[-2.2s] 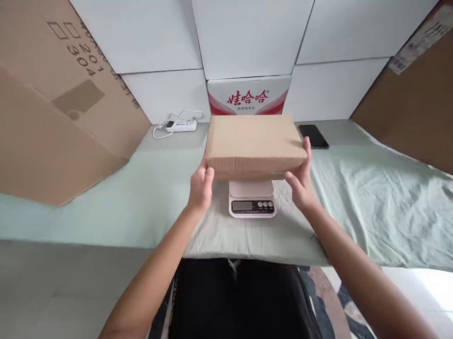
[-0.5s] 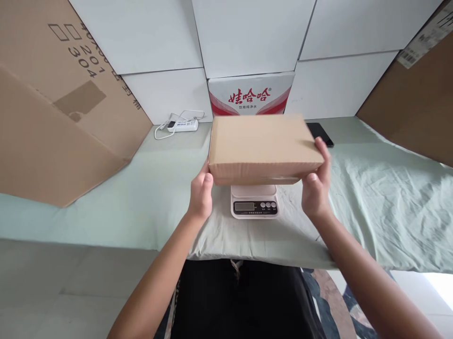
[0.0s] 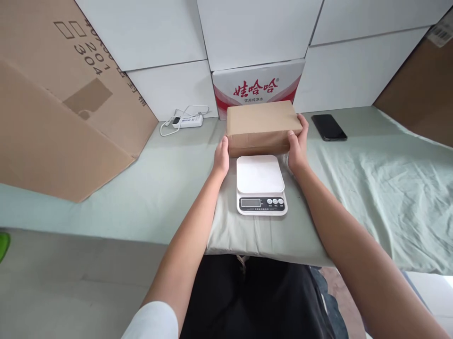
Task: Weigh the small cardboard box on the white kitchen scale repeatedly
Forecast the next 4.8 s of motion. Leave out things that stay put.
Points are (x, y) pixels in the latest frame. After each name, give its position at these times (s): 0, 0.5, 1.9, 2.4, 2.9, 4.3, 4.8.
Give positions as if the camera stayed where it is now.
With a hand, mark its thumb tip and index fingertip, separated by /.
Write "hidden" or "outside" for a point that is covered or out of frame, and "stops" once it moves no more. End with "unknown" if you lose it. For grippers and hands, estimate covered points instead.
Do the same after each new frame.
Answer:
small brown cardboard box: (262, 127) (260, 130) (269, 151) (269, 151) (261, 116) (261, 121) (264, 152)
right hand: (286, 133)/(294, 113) (289, 136)/(296, 114) (305, 178)/(318, 140) (314, 175)/(321, 141) (297, 125)/(302, 96) (304, 153)/(315, 107) (309, 175)/(310, 143)

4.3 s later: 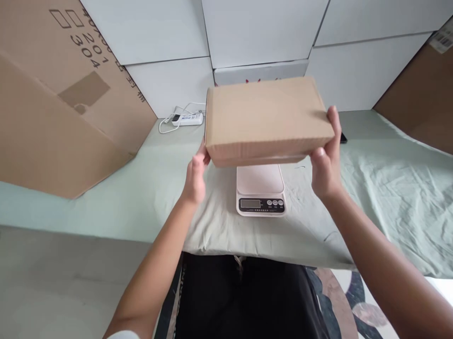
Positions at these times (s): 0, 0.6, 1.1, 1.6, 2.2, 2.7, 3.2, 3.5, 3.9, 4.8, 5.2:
small brown cardboard box: (266, 121) (268, 153) (278, 138) (262, 126) (261, 131) (262, 131) (271, 131) (270, 151) (267, 153) (263, 128) (263, 131)
left hand: (194, 154)/(219, 136) (206, 180)/(230, 164) (194, 167)/(225, 145) (217, 137)/(230, 128) (221, 136)/(232, 131) (221, 136)/(231, 133) (212, 157)/(228, 138) (213, 178)/(230, 158) (210, 179)/(227, 159) (221, 135)/(235, 134) (224, 136)/(234, 135)
right hand: (309, 155)/(320, 110) (312, 178)/(314, 145) unknown

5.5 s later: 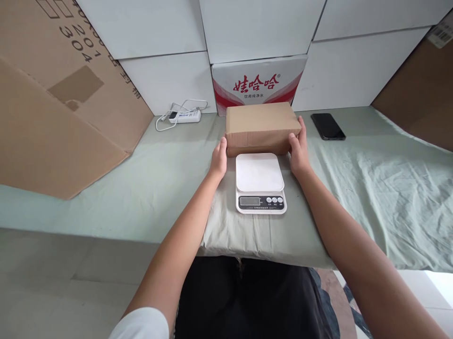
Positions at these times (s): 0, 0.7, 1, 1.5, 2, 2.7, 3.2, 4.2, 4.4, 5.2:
small brown cardboard box: (262, 128) (273, 142) (271, 149) (268, 151) (265, 113) (262, 128) (273, 110) (279, 118) (272, 102) (260, 128)
left hand: (222, 134)/(231, 133) (211, 178)/(229, 159) (212, 180)/(228, 161) (211, 178)/(224, 158) (214, 124)/(232, 121) (220, 134)/(230, 133) (214, 145)/(230, 132) (200, 153)/(227, 136) (212, 128)/(231, 123) (223, 135)/(234, 138)
right hand: (289, 137)/(297, 116) (311, 179)/(332, 134) (307, 181)/(323, 141) (311, 177)/(320, 140) (303, 126)/(308, 95) (293, 135)/(299, 114) (315, 143)/(335, 100) unknown

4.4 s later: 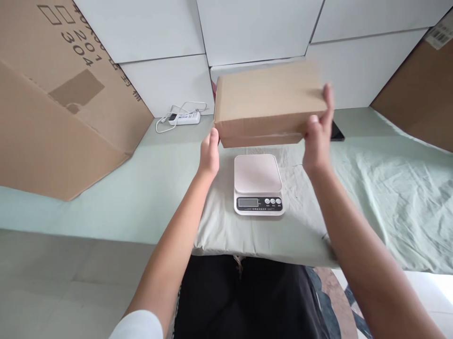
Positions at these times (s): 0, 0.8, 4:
small brown cardboard box: (268, 104) (259, 129) (262, 130)
left hand: (209, 130)/(228, 125) (221, 137)/(232, 140) (221, 138)/(233, 140)

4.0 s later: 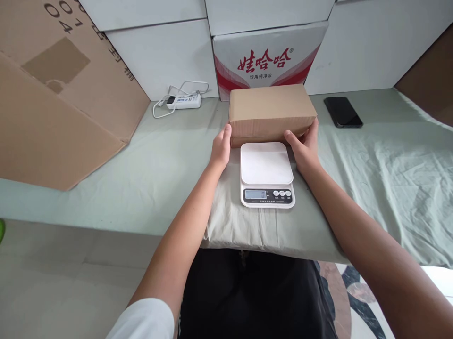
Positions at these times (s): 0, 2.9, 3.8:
small brown cardboard box: (271, 114) (280, 139) (280, 138)
left hand: (227, 123)/(239, 126) (215, 163)/(237, 153) (203, 160)/(213, 139)

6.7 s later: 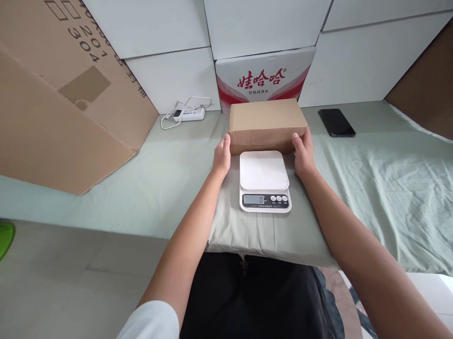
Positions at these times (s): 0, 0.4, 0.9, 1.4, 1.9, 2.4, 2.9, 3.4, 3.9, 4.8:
small brown cardboard box: (268, 126) (268, 122) (279, 139) (275, 147) stops
left hand: (225, 132)/(238, 135) (226, 131)/(237, 133) (216, 167)/(233, 154) (217, 172)/(235, 163) (211, 172)/(221, 152) (204, 170)/(213, 149) (203, 171)/(214, 149) (204, 170)/(217, 150) stops
right hand: (292, 136)/(292, 122) (293, 135)/(294, 116) (307, 176)/(336, 130) (303, 182)/(323, 140) (323, 173)/(339, 136) (333, 166)/(337, 139) (332, 167)/(325, 143) (332, 167)/(321, 144) stops

